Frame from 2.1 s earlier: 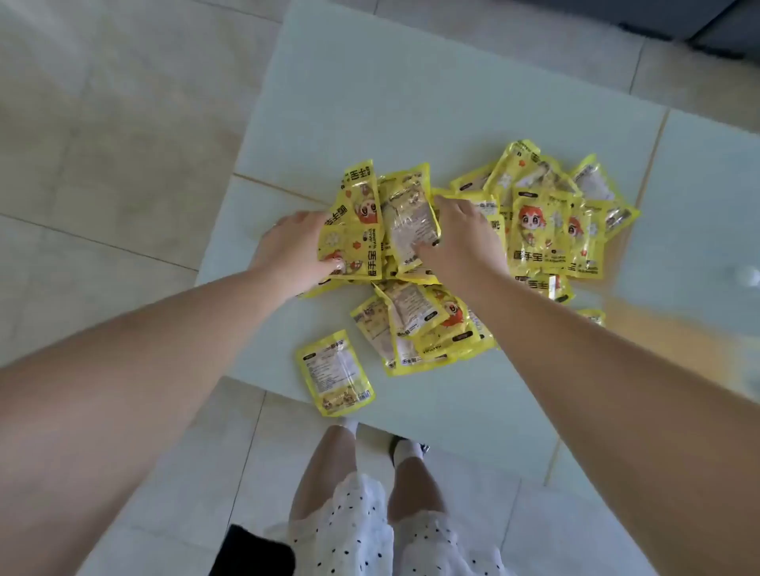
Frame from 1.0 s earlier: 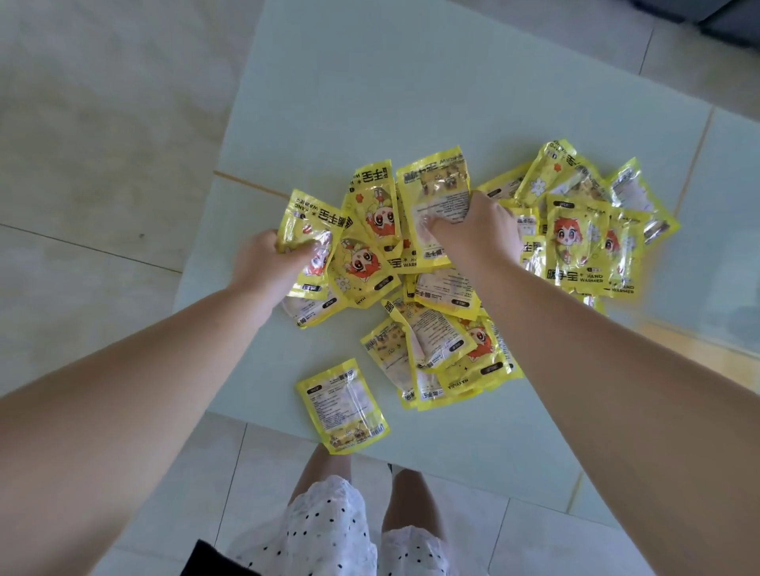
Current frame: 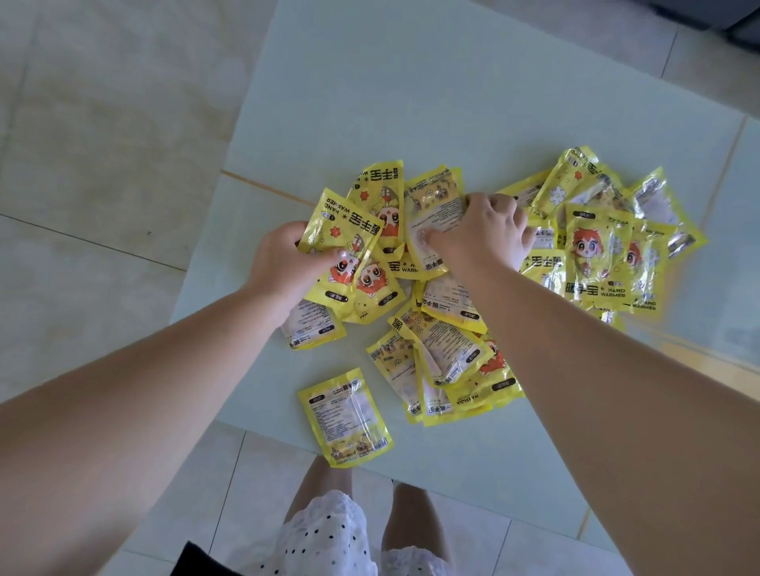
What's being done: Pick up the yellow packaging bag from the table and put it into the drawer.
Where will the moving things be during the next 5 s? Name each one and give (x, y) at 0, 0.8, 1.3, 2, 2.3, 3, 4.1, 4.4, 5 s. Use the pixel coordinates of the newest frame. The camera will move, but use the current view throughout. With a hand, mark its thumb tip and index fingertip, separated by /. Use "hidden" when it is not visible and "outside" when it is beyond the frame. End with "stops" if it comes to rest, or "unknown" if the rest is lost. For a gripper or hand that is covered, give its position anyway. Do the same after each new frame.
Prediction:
bunch of yellow packets: (340, 249) (288, 274) (257, 299) (295, 297) (303, 302) (243, 408) outside outside outside
bunch of yellow packets: (435, 220) (493, 193) (366, 207) (359, 207) (382, 214) (318, 317) outside outside outside
left hand: (348, 251)/(341, 244) (292, 272)/(298, 248) (265, 293)/(261, 281) (296, 287)/(279, 275) (304, 293)/(284, 281) (233, 408)/(217, 388) outside outside outside
right hand: (425, 226)/(468, 200) (475, 190)/(503, 183) (347, 207)/(371, 225) (348, 214)/(370, 216) (367, 219)/(380, 226) (279, 331)/(305, 310) outside outside outside

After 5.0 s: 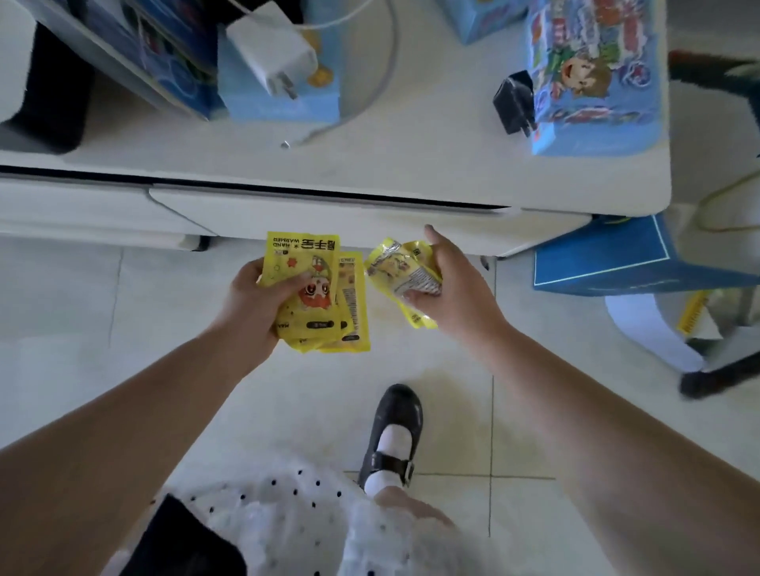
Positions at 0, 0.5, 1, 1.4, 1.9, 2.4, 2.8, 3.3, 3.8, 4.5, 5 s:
bunch of yellow packets: (313, 291) (278, 252) (245, 259) (267, 276) (257, 255) (268, 229) (253, 230) (253, 223) (253, 224) (254, 235) (254, 235)
bunch of yellow packets: (406, 278) (374, 254) (383, 335) (384, 358) (348, 285) (324, 235) (331, 234) (332, 232) (343, 235) (349, 236) (349, 236)
white-fronted wooden drawer: (368, 226) (375, 220) (380, 257) (380, 266) (388, 272) stops
left hand: (311, 276)/(296, 262) (268, 241)/(258, 222) (241, 246)/(233, 225) (265, 261)/(262, 249) (256, 242)/(249, 230) (264, 211)/(244, 191) (287, 276)/(308, 237) (294, 255)/(323, 235) (290, 256)/(322, 237) (321, 297)/(335, 266) outside
right hand: (406, 291)/(421, 246) (383, 258)/(398, 222) (391, 331)/(403, 297) (389, 345)/(401, 310) (364, 277)/(368, 268) (335, 230)/(346, 226) (349, 225)/(360, 224) (362, 225)/(356, 237) (380, 228)/(389, 234) (397, 262)/(424, 245) outside

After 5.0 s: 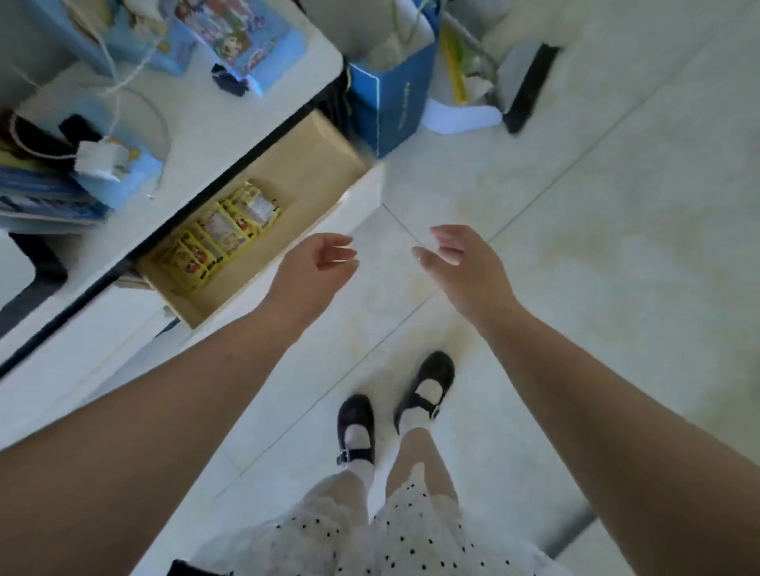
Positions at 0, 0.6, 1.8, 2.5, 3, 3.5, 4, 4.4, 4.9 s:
left hand: (355, 257)/(355, 240) outside outside outside outside outside outside outside outside
right hand: (414, 244)/(431, 225) outside outside outside outside outside outside outside outside

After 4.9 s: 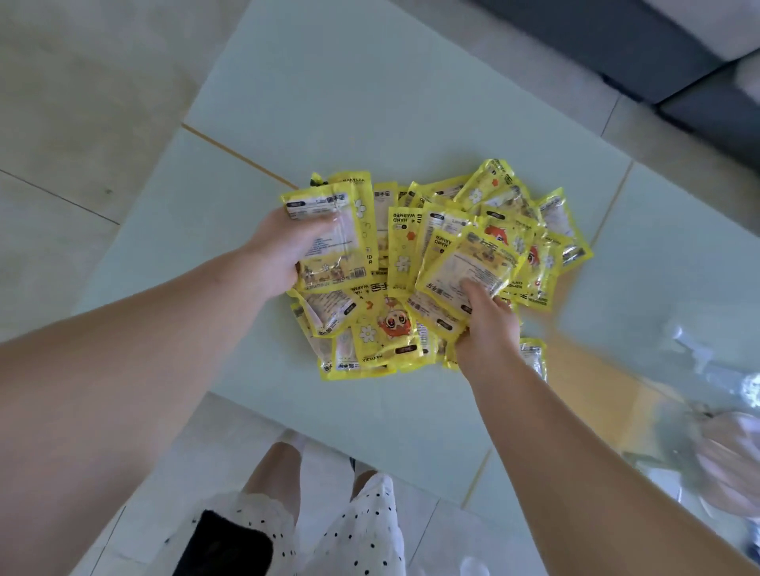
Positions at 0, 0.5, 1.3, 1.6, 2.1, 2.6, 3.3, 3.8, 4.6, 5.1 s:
bunch of yellow packets: (330, 235) (379, 260) (345, 278) (225, 363) outside outside outside outside outside outside
bunch of yellow packets: (463, 276) (468, 274) (472, 280) (366, 317) outside outside outside outside outside outside
left hand: (350, 221)/(344, 212) (396, 239)/(385, 233) (356, 262)/(355, 245) (236, 338)/(225, 320) outside outside outside outside outside outside
right hand: (455, 279)/(453, 292) (465, 278)/(491, 306) (468, 288)/(471, 289) (375, 309)/(376, 306) outside outside outside outside outside outside

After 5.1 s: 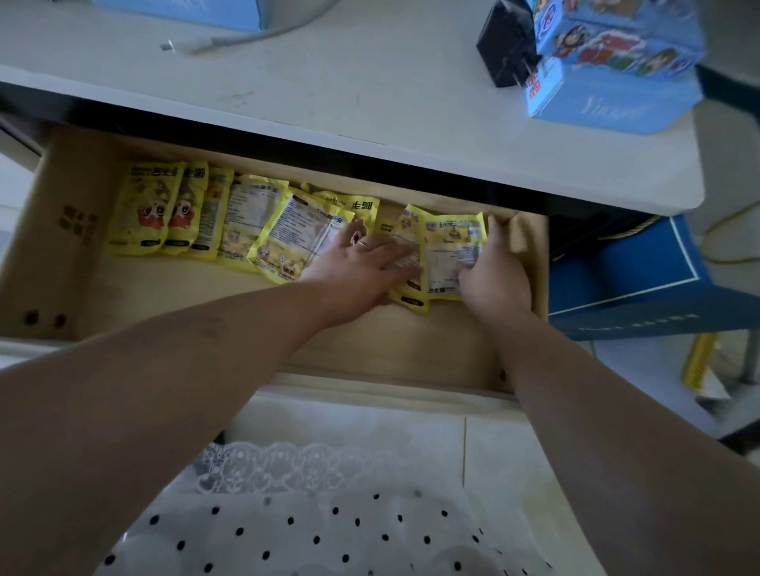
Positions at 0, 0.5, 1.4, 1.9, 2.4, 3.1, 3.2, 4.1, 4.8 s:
bunch of yellow packets: (311, 234) (307, 232) (322, 232) (326, 222) (326, 222) hidden hidden hidden hidden
bunch of yellow packets: (439, 255) (441, 255) (442, 247) (484, 248) (484, 248) hidden hidden hidden hidden
left hand: (391, 292)/(422, 256) (392, 307)/(416, 241) (339, 285)/(348, 216) (436, 432)/(408, 339) unknown
right hand: (470, 263)/(493, 216) (457, 280)/(466, 253) (378, 278)/(401, 242) (638, 475)/(660, 375) unknown

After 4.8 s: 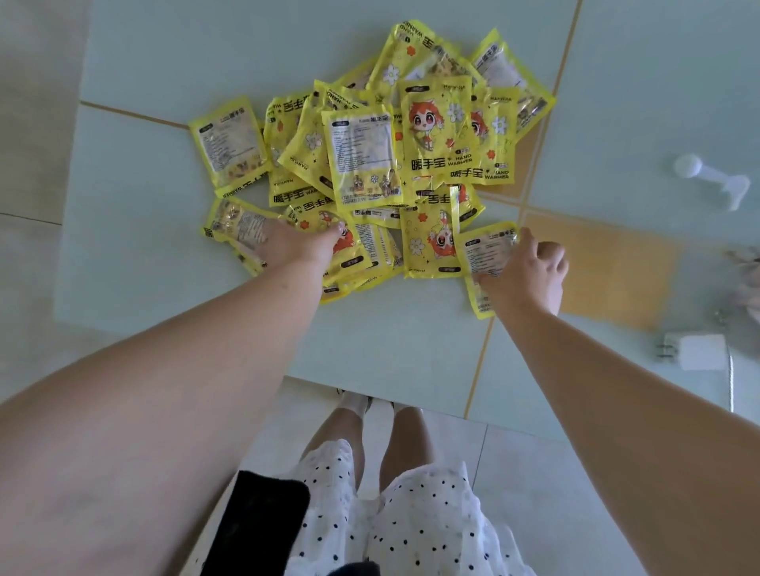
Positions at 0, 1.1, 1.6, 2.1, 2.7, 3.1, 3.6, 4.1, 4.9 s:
bunch of yellow packets: (330, 238) (358, 142) (359, 158) (323, 134) (336, 140) (315, 141) (212, 236) outside outside
bunch of yellow packets: (493, 266) (458, 128) (446, 127) (475, 200) (438, 246) (446, 260) (378, 218) (232, 443) outside
left hand: (339, 216)/(284, 221) (377, 137)/(345, 142) (364, 149)/(343, 152) (332, 125)/(310, 120) (338, 137)/(303, 139) (323, 141)/(288, 147) (230, 225)/(217, 215) outside/(138, 574) outside
right hand: (478, 275)/(525, 233) (443, 129)/(469, 123) (432, 122)/(459, 115) (454, 189)/(467, 187) (426, 235)/(444, 234) (431, 240)/(457, 238) (356, 217)/(367, 200) (205, 473)/(202, 444) outside

